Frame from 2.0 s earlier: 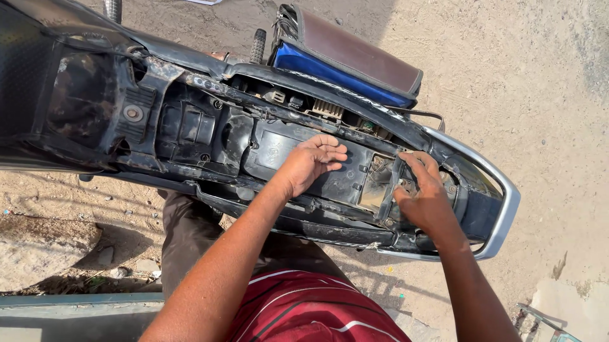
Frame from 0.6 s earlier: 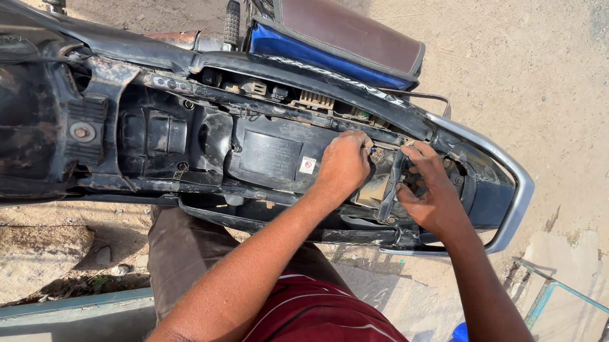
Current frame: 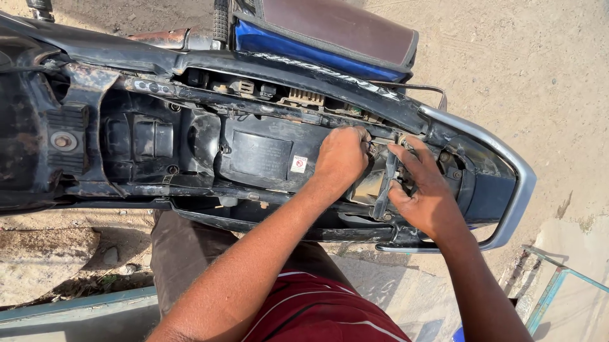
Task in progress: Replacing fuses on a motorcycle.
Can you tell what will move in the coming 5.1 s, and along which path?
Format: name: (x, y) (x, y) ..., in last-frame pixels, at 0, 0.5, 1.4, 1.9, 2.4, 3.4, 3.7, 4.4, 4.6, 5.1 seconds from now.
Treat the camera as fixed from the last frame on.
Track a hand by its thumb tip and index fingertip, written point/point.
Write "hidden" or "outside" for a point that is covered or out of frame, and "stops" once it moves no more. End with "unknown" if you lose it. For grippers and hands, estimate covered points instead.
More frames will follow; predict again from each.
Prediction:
black plastic hinged cover: (386, 184) (388, 183) (389, 182) (380, 160) (371, 161) (374, 159) (373, 190) (385, 185) (385, 184) (364, 176)
small blue blade fuse: hidden hidden (334, 125) (352, 155) (351, 144) hidden hidden hidden hidden hidden
left hand: (362, 147)/(366, 141) (365, 144)/(365, 140) (330, 127)/(331, 126) (346, 155)/(346, 155) (344, 143)/(345, 142) (338, 144)/(340, 141) (325, 167)/(336, 154) (363, 164)/(363, 154) (363, 160)/(361, 155) (341, 148)/(348, 134)
right hand: (391, 186)/(390, 145) (392, 186)/(392, 144) (392, 185)/(396, 142) (375, 188)/(367, 168) (368, 185)/(362, 167) (373, 187)/(361, 162) (378, 187)/(374, 140) (393, 186)/(390, 137) (393, 187)/(389, 137) (366, 192)/(376, 145)

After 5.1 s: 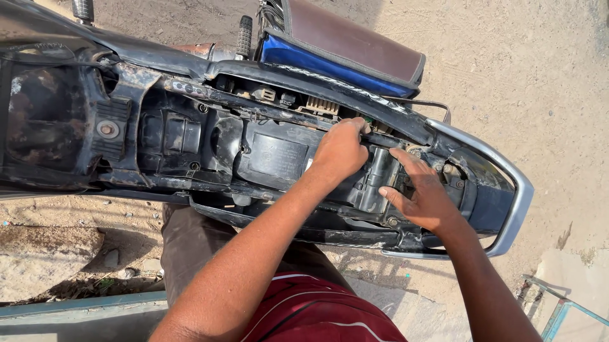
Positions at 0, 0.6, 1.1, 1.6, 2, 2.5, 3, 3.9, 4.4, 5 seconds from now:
black plastic hinged cover: (378, 179) (376, 186) (384, 189) (384, 192) (382, 188) (391, 186) (417, 195) (424, 216) (427, 229) (427, 229)
left hand: (358, 151)/(365, 140) (367, 179)/(355, 158) (370, 182)/(350, 160) (365, 181)/(349, 157) (365, 179)/(349, 156) (366, 181)/(351, 160) (343, 165)/(347, 159) (226, 240)/(224, 235) (181, 213)/(180, 208) outside
right hand: (379, 193)/(390, 150) (371, 198)/(380, 152) (370, 198)/(384, 148) (370, 199)/(375, 155) (372, 195)/(373, 168) (368, 208)/(373, 177) (371, 211)/(379, 176) (358, 206)/(381, 153) (336, 227)/(347, 207) (337, 217)/(345, 204)

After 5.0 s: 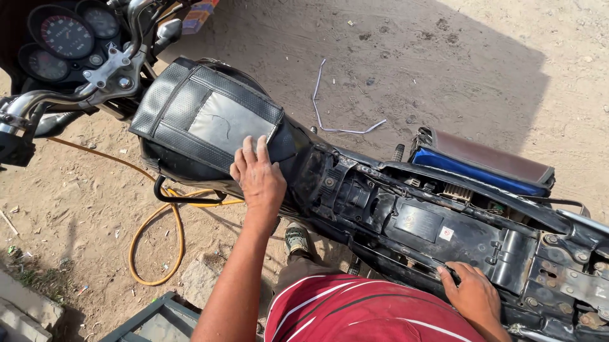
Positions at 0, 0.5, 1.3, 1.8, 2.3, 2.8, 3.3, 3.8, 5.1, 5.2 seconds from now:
left hand: (279, 167)/(262, 140) (243, 175)/(228, 138) (213, 181)/(204, 187) (227, 180)/(207, 153) unknown
right hand: (440, 269)/(449, 264) (420, 269)/(429, 263) (461, 266)/(479, 245) (461, 266)/(473, 249) (461, 268)/(475, 252) (464, 269)/(477, 255) (467, 269)/(481, 255) (466, 268)/(480, 256) (474, 268)/(489, 258) (473, 268)/(487, 258)

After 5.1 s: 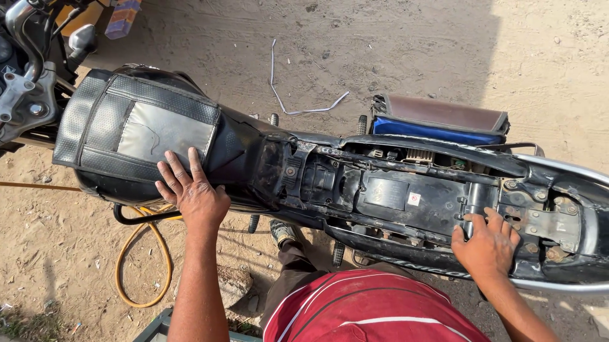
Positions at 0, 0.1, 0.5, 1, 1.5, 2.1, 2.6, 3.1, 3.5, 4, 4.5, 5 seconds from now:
black plastic hinged cover: (481, 206) (481, 206) (481, 206) (481, 206) (463, 202) (454, 183) (456, 175) (461, 174) (459, 178) (456, 174) (461, 166) (464, 160)
left hand: (220, 189)/(190, 150) (218, 191)/(189, 151) (214, 194)/(180, 155) (205, 199)/(167, 157) (364, 209)/(368, 194) (436, 197)/(438, 192) (436, 193)/(428, 195) (434, 190)/(427, 193) (439, 191)/(432, 193) (430, 188)/(426, 189) (430, 188)/(427, 190) (410, 175)/(410, 179)
right hand: (457, 231)/(469, 219) (456, 232)/(468, 219) (449, 233)/(461, 221) (437, 211)/(459, 197) (451, 207)/(460, 181) (459, 202)/(463, 172) (457, 204)/(461, 173) (458, 204)/(463, 174) (459, 205)/(462, 174) (455, 202)/(460, 171) (456, 201)/(461, 170) (436, 204)/(455, 177)

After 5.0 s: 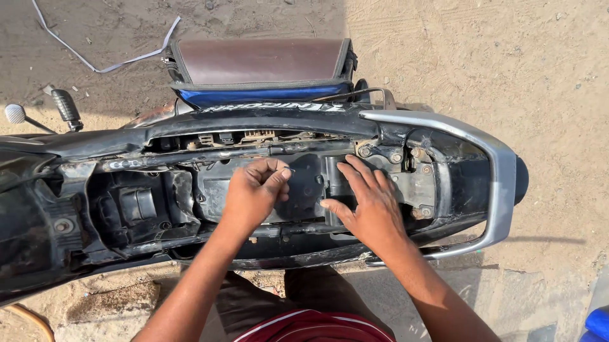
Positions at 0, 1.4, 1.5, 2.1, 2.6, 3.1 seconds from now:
black plastic hinged cover: (337, 187) hidden hidden hidden hidden outside
small blue blade fuse: (289, 171) outside outside outside outside outside
left hand: (288, 173)/(289, 176) outside outside outside outside outside
right hand: (326, 206)/(343, 165) (334, 181)/(343, 150) (268, 225)/(265, 195) outside outside outside

